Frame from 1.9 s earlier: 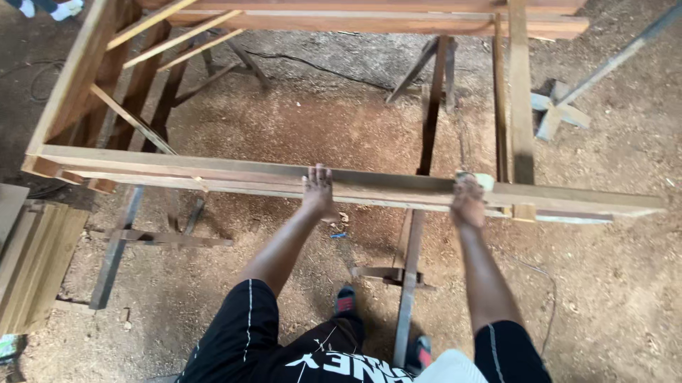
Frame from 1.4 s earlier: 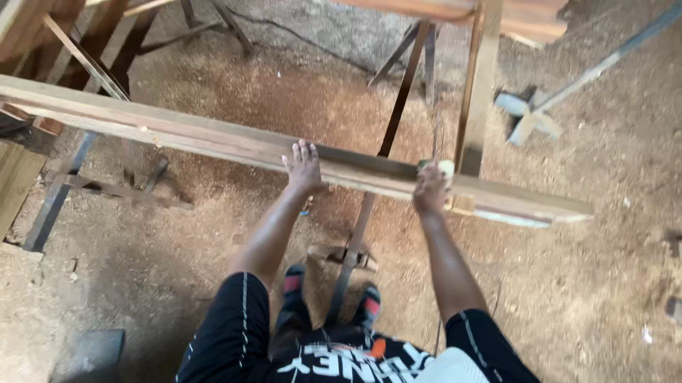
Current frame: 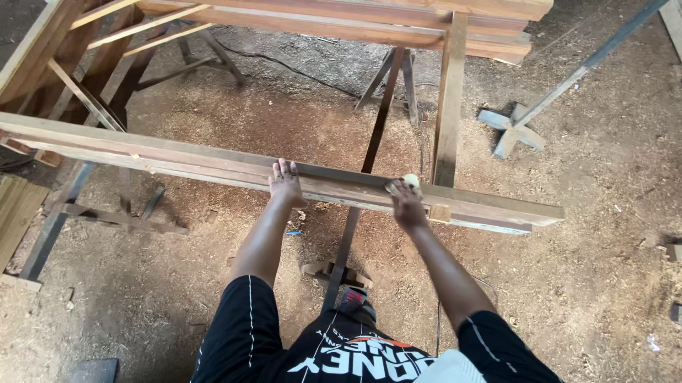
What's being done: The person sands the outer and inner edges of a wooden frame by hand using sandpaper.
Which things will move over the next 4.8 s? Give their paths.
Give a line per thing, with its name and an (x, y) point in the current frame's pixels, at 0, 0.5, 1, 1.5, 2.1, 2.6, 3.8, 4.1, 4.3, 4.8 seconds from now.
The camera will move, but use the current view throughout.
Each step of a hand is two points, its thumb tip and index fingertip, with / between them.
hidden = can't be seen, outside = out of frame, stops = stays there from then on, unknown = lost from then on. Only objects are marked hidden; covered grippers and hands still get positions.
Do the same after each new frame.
pale green piece of sandpaper: (406, 185) (397, 184) (410, 183) (452, 188) (449, 185) (459, 188) (439, 185) (472, 193) (457, 188) (494, 193)
left hand: (302, 202)/(291, 159) (313, 205)/(292, 161) (310, 176)/(295, 148) (405, 161)/(394, 146) (403, 161)/(399, 161) (411, 161)/(405, 162) (409, 162)/(403, 169) (407, 164)/(402, 172) stops
right hand: (395, 191)/(392, 190) (390, 190)/(388, 189) (410, 189)/(404, 186) (447, 196)/(441, 194) (444, 195)/(438, 187) (456, 197)/(450, 190) (441, 194)/(433, 188) (469, 208)/(459, 201) (451, 196)/(446, 188) (483, 203)/(475, 199)

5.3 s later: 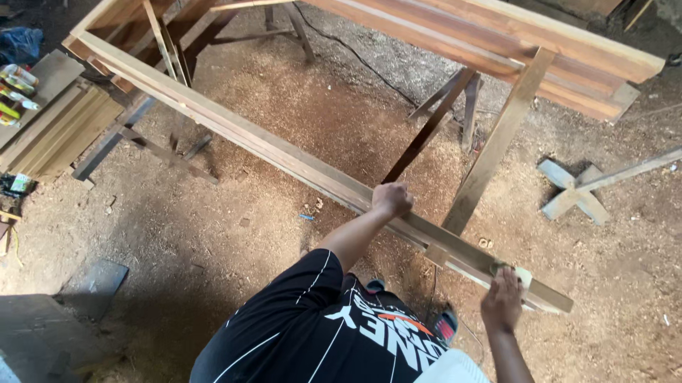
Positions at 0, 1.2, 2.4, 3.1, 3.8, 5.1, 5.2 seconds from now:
pale green piece of sandpaper: (513, 276) (526, 271) (529, 266) (542, 265) (585, 301) outside outside
left hand: (408, 193)/(403, 198) (449, 206)/(444, 209) (494, 229)/(483, 231) (495, 226)/(483, 228) (535, 263)/(527, 250) (654, 239)/(649, 237) (656, 229)/(652, 225)
right hand: (496, 279)/(495, 270) (517, 280)/(510, 270) (517, 282)/(514, 270) (528, 283)/(524, 269) (584, 320)/(574, 303) outside outside

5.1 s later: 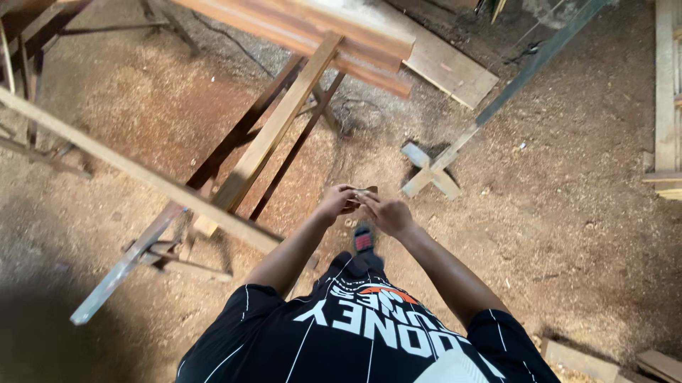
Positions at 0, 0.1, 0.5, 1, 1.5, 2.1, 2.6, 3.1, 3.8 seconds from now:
pale green piece of sandpaper: (363, 195) (368, 186) (410, 139) (387, 86) (380, 50) (377, 36) (384, 28) (379, 22) (388, 25)
left hand: (353, 192)/(357, 192) (358, 184)/(361, 182) (396, 140)/(397, 134) (374, 87)/(373, 82) (369, 56)/(365, 51) (367, 49)/(363, 47) (372, 44)/(368, 41) (379, 29)/(365, 26) (410, 31)/(382, 31)
right hand: (363, 209)/(361, 197) (369, 201)/(366, 189) (419, 155)/(420, 149) (416, 76)/(419, 86) (399, 32)/(405, 28) (391, 40)/(380, 26) (391, 36)/(382, 32) (388, 34)/(377, 33) (395, 31)/(382, 31)

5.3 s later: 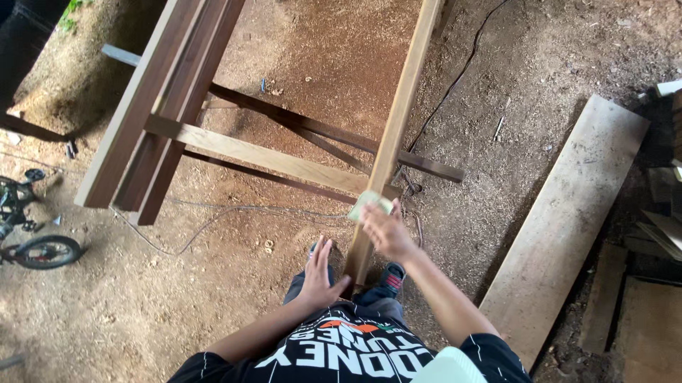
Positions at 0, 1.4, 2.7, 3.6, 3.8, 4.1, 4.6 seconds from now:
pale green piece of sandpaper: (370, 206) (387, 225) (379, 205) (321, 265) (339, 241) (325, 269) (328, 251)
left hand: (345, 278)/(327, 242) (382, 300)/(363, 268) (324, 268)/(325, 263) (301, 280)/(302, 265) (302, 279)/(302, 264) (297, 280)/(297, 265) (304, 257)/(289, 249)
right hand: (366, 225)/(361, 214) (387, 240)/(382, 239) (381, 219)/(371, 221) (329, 286)/(318, 280) (341, 261)/(330, 255) (330, 286)/(325, 285) (326, 271)/(320, 267)

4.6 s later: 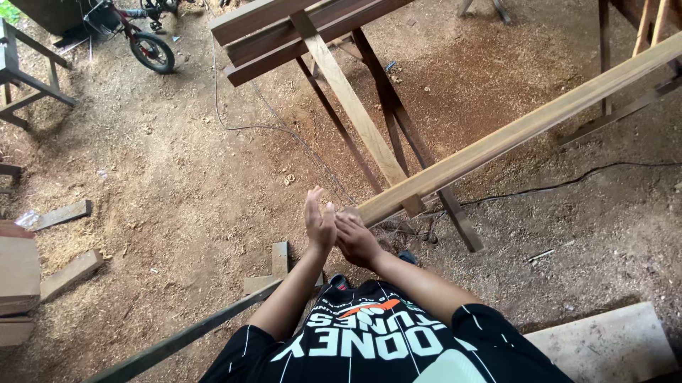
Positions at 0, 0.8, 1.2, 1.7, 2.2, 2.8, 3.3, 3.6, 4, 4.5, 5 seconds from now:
pale green piece of sandpaper: (351, 215) (419, 181) (402, 190) (407, 186) (412, 174) (431, 172) (439, 170) (478, 153) (467, 162) stops
left hand: (329, 204)/(323, 190) (354, 213)/(342, 211) (347, 209)/(340, 209) (347, 209)/(341, 213) (369, 195)/(356, 183) (367, 199)/(356, 198) (365, 201)/(357, 203) (364, 200)/(354, 200) (365, 202)/(355, 203) (364, 209)/(355, 216) (360, 206)/(354, 218)
right hand: (338, 227)/(335, 221) (404, 187)/(400, 188) (396, 200)/(390, 198) (403, 190)/(396, 190) (403, 178)/(402, 182) (421, 178)/(414, 173) (428, 173)/(423, 176) (465, 156)/(457, 151) (455, 172)/(449, 176) (455, 160)/(452, 170) (451, 168)/(445, 169)

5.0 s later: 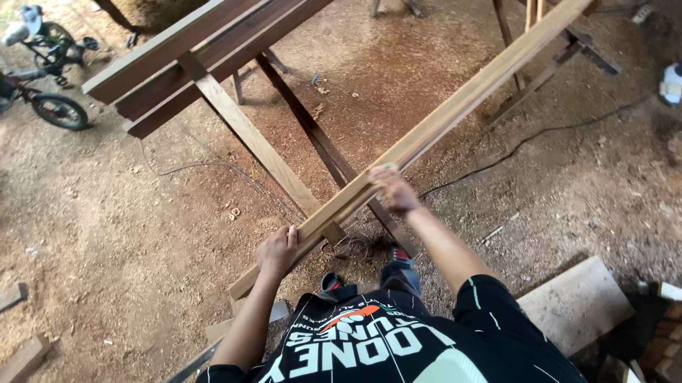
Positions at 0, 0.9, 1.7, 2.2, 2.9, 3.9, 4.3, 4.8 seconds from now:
pale green piece of sandpaper: (385, 172) (384, 161) (373, 184) (364, 176) (439, 145) (447, 141) (424, 156) (431, 144)
left hand: (294, 227)/(292, 239) (294, 229)/(289, 242) (293, 227)/(285, 244) (295, 223)/(290, 240) (334, 210)/(331, 209) (354, 186)/(350, 193) (354, 183)/(349, 191) (368, 174)/(362, 183)
right hand: (373, 179)/(370, 180) (372, 161)/(372, 172) (362, 189)/(360, 182) (357, 180)/(362, 185) (425, 150)/(423, 157) (439, 149)/(428, 147) (415, 164)/(407, 159) (418, 149)/(413, 149)

